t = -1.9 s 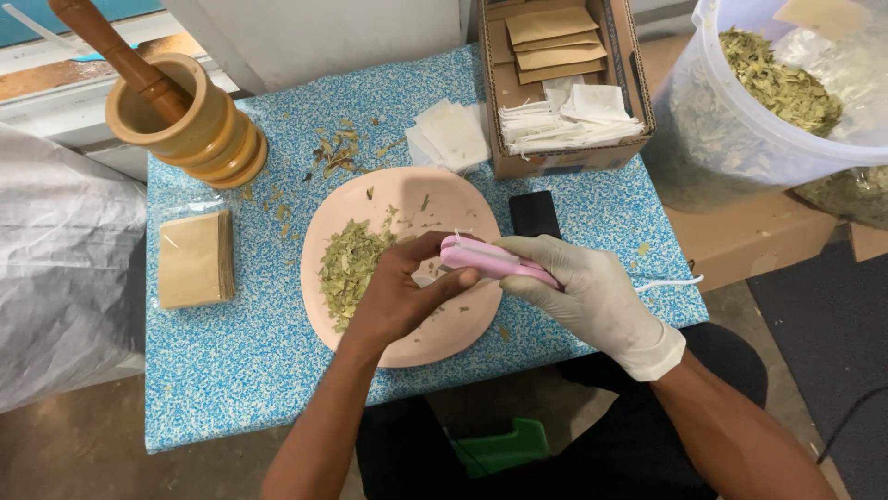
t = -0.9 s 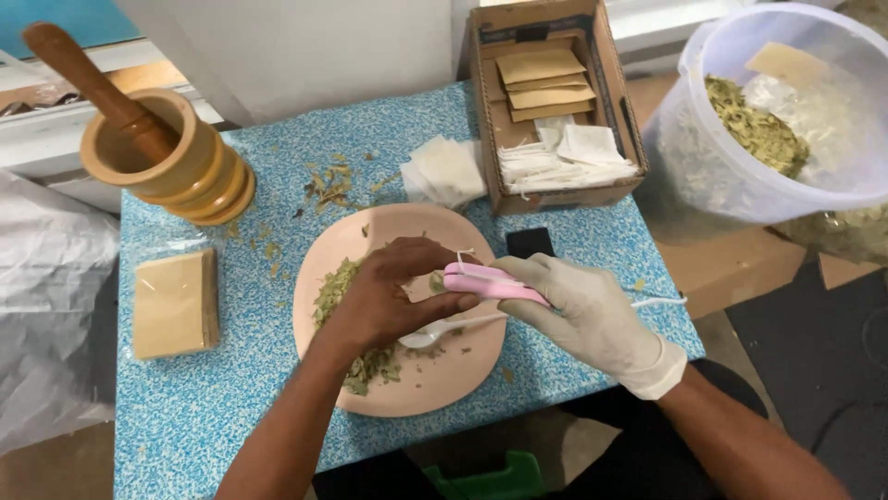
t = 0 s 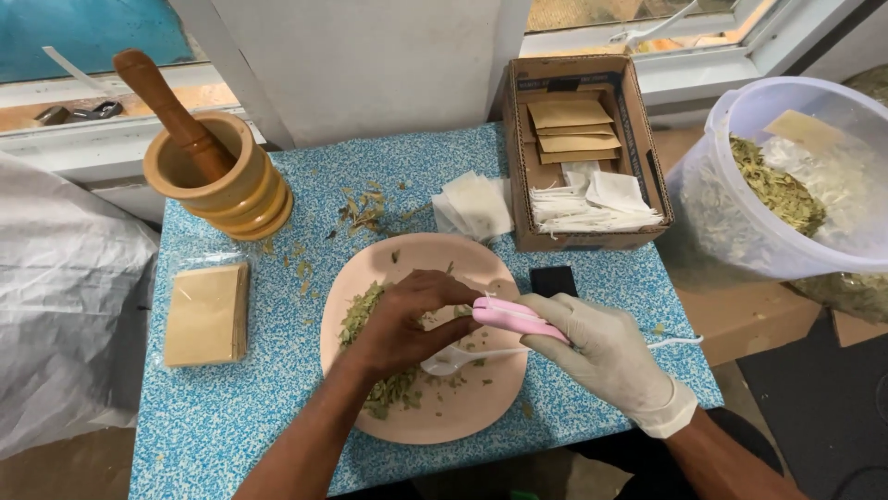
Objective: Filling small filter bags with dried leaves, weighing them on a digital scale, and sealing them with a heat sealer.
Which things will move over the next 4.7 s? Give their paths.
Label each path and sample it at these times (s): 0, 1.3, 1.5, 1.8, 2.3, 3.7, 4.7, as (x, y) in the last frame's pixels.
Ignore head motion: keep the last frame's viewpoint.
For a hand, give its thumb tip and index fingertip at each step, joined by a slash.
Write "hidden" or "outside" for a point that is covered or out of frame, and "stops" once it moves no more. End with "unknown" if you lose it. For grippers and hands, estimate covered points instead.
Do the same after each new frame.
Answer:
leaf-filled white filter bag: (469, 311) (488, 323) (493, 318) (490, 319) (478, 330) (467, 332) (497, 314)
left hand: (477, 327)/(484, 301) (492, 336)/(499, 310) (489, 336)/(499, 318) (496, 347)/(501, 320) (496, 346)/(510, 328) (489, 343)/(502, 332) (262, 376)/(279, 383)
right hand: (525, 335)/(506, 301) (534, 325)/(514, 306) (544, 320)/(519, 308) (532, 322)/(513, 296) (515, 342)/(507, 299) (514, 350)/(493, 309) (528, 328)/(526, 292)

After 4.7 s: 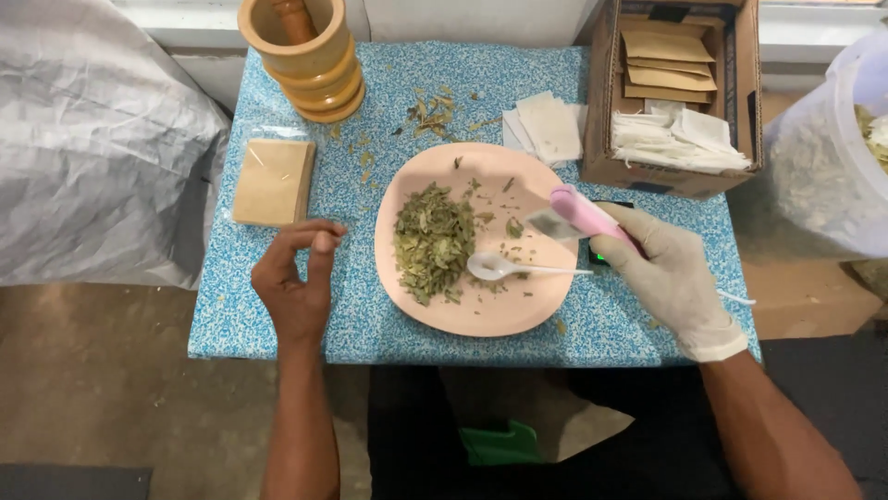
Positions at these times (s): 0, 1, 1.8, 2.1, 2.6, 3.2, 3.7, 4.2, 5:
pink heat sealer: (605, 226) (601, 230) (593, 226) (593, 223) (596, 217) (585, 229) (578, 226) (570, 228) (565, 227)
leaf-filled white filter bag: (554, 224) (549, 229) (545, 230) (544, 226) (547, 220) (537, 232) (531, 227) (529, 236) (521, 238)
left hand: (327, 230)/(339, 244) (299, 246)/(311, 256) (190, 319)/(218, 303) (194, 323)/(223, 300) (135, 294)/(134, 273) (502, 230)/(510, 188) (529, 235)/(534, 211) (526, 234)/(531, 219) (518, 230)/(522, 222)
right hand: (584, 240)/(587, 207) (594, 239)/(583, 207) (591, 240)/(580, 208) (588, 236)/(579, 203) (587, 233)/(578, 202) (574, 243)/(564, 211) (562, 238)/(544, 203) (558, 241)/(538, 203) (540, 239)/(536, 199)

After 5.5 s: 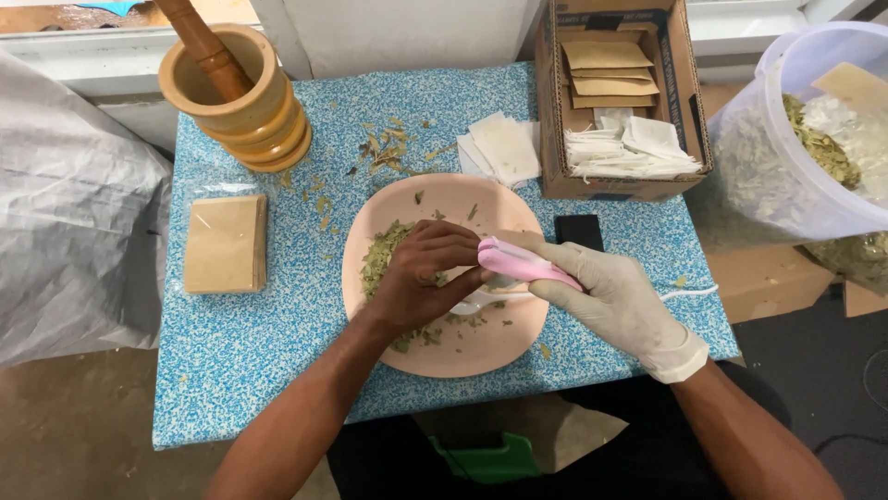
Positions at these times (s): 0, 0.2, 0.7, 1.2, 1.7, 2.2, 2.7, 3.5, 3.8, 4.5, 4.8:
pink heat sealer: (541, 269) (546, 269) (662, 255) (654, 268) (669, 274) (679, 283) stops
leaf-filled white filter bag: (498, 278) (499, 276) (483, 239) (474, 234) (476, 238) (490, 257) (490, 252) (581, 186) (658, 123) (650, 136) (647, 133)
left hand: (491, 269)/(495, 260) (488, 266)/(493, 256) (462, 251)/(462, 234) (455, 244)/(455, 233) (457, 248)/(459, 232) (471, 270)/(473, 257) (469, 256)/(472, 248) (463, 255)/(473, 248) (461, 255)/(466, 250) (456, 249)/(458, 243) (447, 243)/(451, 236)
right hand: (516, 286)/(509, 237) (525, 284)/(514, 234) (650, 273)/(659, 231) (643, 286)/(663, 262) (646, 274)/(684, 280) (471, 277)/(447, 196) (493, 264)/(481, 208) (608, 190)/(590, 179) (684, 114)/(680, 97) (657, 159)/(650, 152) (635, 124)/(631, 114)

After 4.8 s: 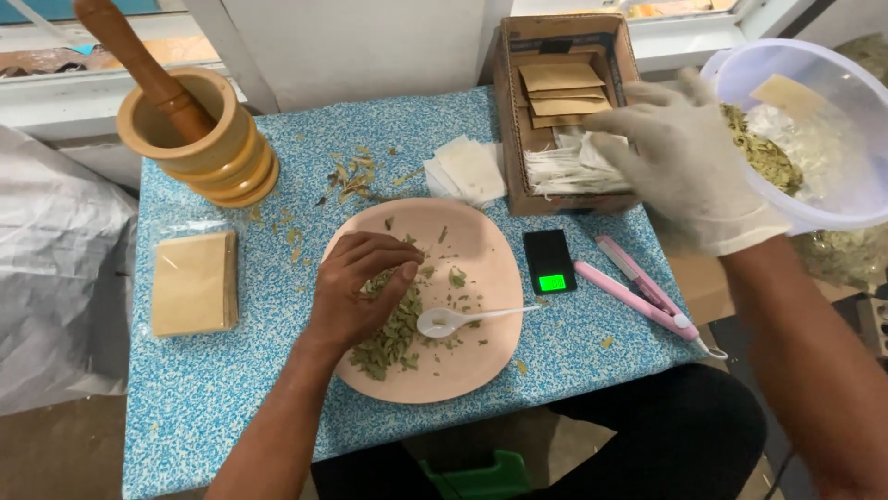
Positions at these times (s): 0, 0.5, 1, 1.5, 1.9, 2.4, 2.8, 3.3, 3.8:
empty white filter bag: hidden (457, 158) (468, 168) (436, 264) (434, 278) (429, 268) (424, 280) (422, 273) (418, 293)
left hand: (416, 266)/(420, 259) (380, 240)/(387, 237) (384, 243)/(390, 238) (420, 296)/(415, 232) (422, 273)/(418, 264) (414, 263)/(427, 251) (416, 263)/(432, 254) (408, 256)/(422, 252) (432, 317)/(434, 299)
right hand: (587, 141)/(583, 131) (477, 184)/(476, 170) (478, 151)/(471, 150) (428, 263)/(406, 221) (453, 238)/(438, 205) (450, 276)/(438, 244) (437, 271)/(422, 254) (435, 290)/(430, 269) (431, 301)/(431, 303)

